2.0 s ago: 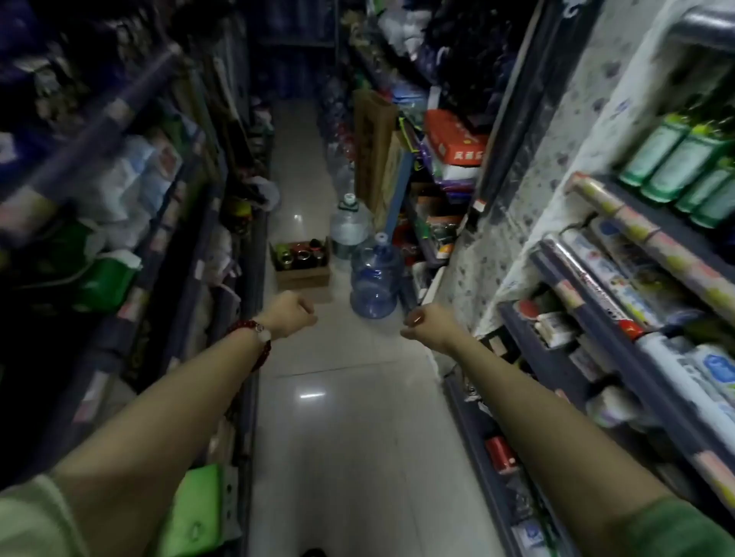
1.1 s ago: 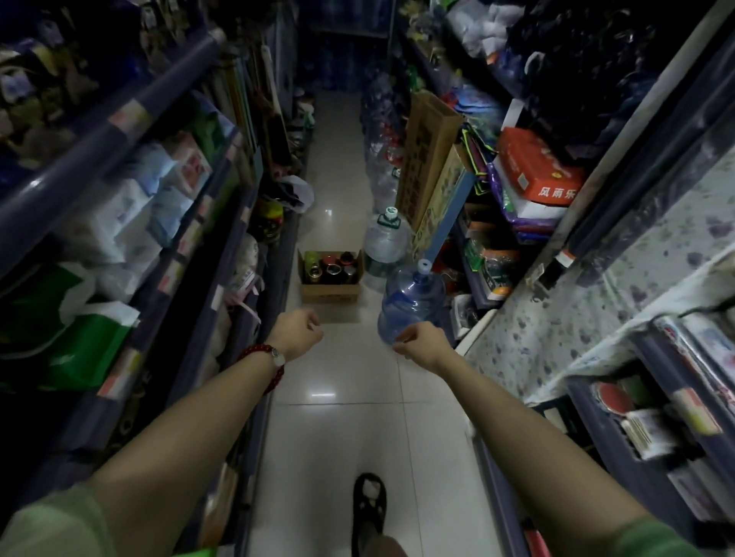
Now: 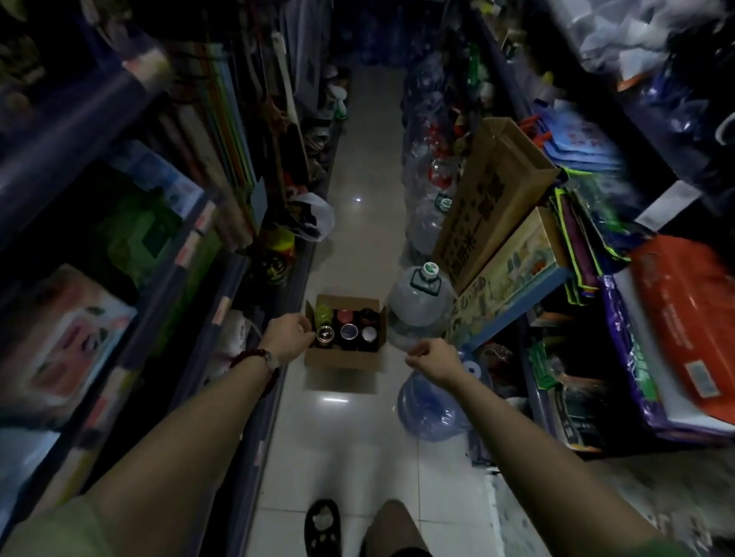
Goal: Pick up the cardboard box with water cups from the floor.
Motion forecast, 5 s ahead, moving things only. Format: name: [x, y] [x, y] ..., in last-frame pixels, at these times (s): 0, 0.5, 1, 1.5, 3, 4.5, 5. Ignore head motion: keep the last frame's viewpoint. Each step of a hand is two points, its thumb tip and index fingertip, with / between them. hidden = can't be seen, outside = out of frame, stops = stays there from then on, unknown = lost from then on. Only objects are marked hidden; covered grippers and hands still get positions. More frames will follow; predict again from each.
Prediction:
open cardboard box: [346, 336] [346, 336] [346, 336] [343, 339] [352, 334] [425, 348] [441, 445]
green sports bottle with strap: [324, 315] [324, 315] [324, 315] [324, 315] [326, 293] [448, 276] [499, 393]
clear glass bottle with silver lid: [369, 335] [369, 335] [369, 335] [369, 335] [381, 320] [447, 373] [439, 508]
gold thermos: [325, 335] [325, 335] [325, 335] [325, 335] [333, 319] [417, 300] [447, 402]
clear bottle with black and orange lid: [367, 317] [367, 317] [367, 317] [367, 317] [380, 295] [485, 356] [494, 521]
left hand: [312, 332]/[309, 329] [325, 283]/[324, 284] [322, 295]/[316, 293] [320, 319]/[310, 309] [305, 293]/[303, 299] [437, 255]/[428, 262] [497, 361]/[481, 357]
right hand: [408, 359]/[410, 359] [400, 292]/[403, 296] [380, 300]/[386, 301] [374, 321]/[384, 317] [399, 300]/[400, 313] [492, 384]/[474, 393] outside/[460, 550]

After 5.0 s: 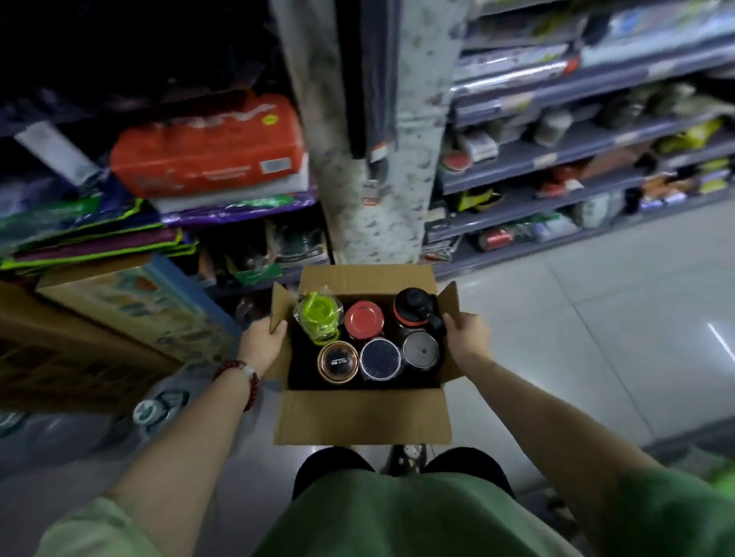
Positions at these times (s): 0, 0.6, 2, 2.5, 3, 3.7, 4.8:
open cardboard box: [364, 356] [472, 324] outside outside outside outside [734, 249]
green sports bottle with strap: [318, 317] [473, 262] outside outside outside outside [731, 263]
clear glass bottle with silver lid: [420, 351] [519, 360] outside outside outside outside [722, 213]
gold thermos: [338, 363] [450, 308] [724, 275] outside outside outside [734, 283]
clear bottle with black and orange lid: [415, 309] [547, 326] outside outside outside outside [687, 207]
left hand: [283, 321]/[281, 337] [443, 247]/[431, 255] outside outside outside outside outside/[728, 300]
right hand: [447, 316]/[444, 332] [580, 356]/[565, 366] outside outside outside outside [700, 182]/[688, 190]

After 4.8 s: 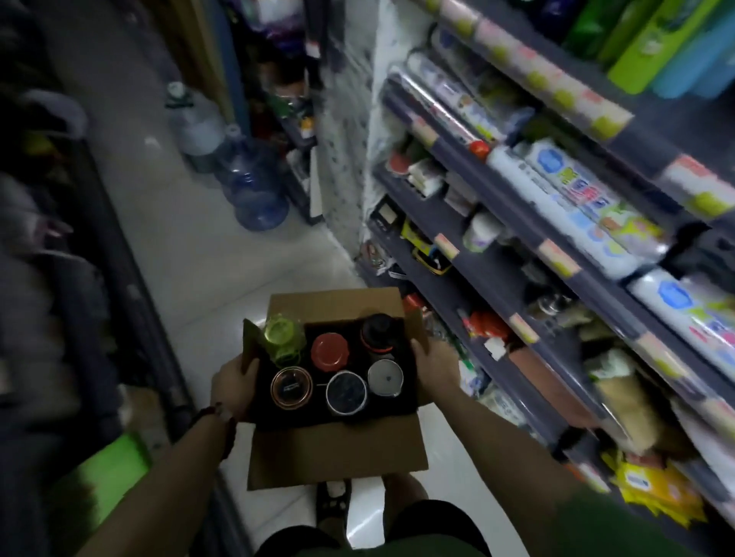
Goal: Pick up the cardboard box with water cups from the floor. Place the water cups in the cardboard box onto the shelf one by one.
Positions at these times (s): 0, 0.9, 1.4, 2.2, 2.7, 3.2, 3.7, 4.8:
open cardboard box: [335, 387] [308, 376] [296, 368] [295, 363] stops
green sports bottle with strap: [283, 339] [260, 358] [259, 365] [258, 363] [258, 363] [258, 362] [258, 363] [249, 341]
clear glass bottle with silver lid: [386, 379] [330, 355] [316, 357] [313, 352] [313, 352] [314, 351] [316, 346] [311, 328]
gold thermos: [292, 388] [278, 385] [273, 382] stops
clear bottle with black and orange lid: [379, 334] [316, 333] [304, 338] stops
left hand: [262, 356]/[258, 364] [248, 376]/[249, 380] [246, 379]/[248, 382] [245, 359]/[229, 351] [266, 356]/[252, 346] [270, 360]/[250, 348] [268, 361]/[251, 350] [253, 332]/[234, 316]
right hand: [413, 339]/[416, 348] [335, 329]/[338, 337] [320, 333]/[325, 341] [311, 330]/[319, 320] [300, 356]/[314, 328] [301, 362]/[317, 328] [304, 352]/[320, 326] [300, 318]/[308, 299]

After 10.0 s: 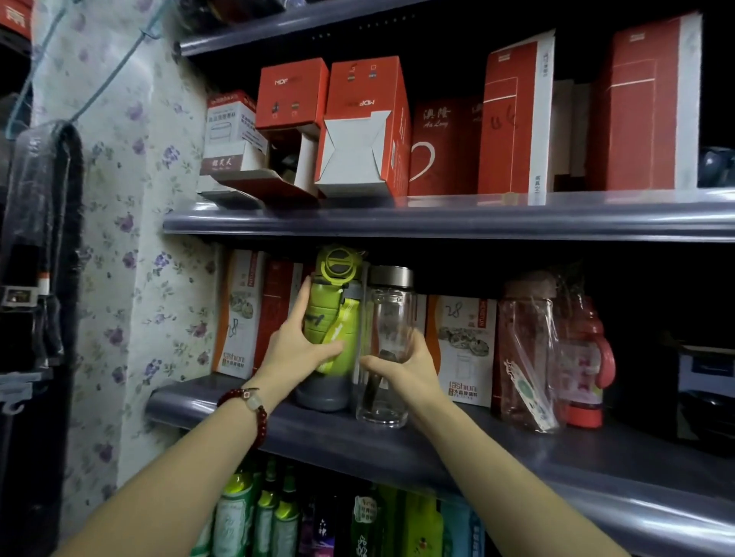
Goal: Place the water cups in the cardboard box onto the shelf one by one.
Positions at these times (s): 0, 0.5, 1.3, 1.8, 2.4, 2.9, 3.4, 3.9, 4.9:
green sports bottle with strap: [332, 330] [315, 328] [315, 320] stops
clear glass bottle with silver lid: [387, 345] [365, 343] [366, 337] stops
left hand: [347, 344]/[311, 272] [339, 365]/[292, 293] [264, 429]/[268, 401] outside unknown
right hand: [354, 362]/[389, 328] [335, 367]/[370, 344] [348, 416]/[355, 398] outside outside unknown

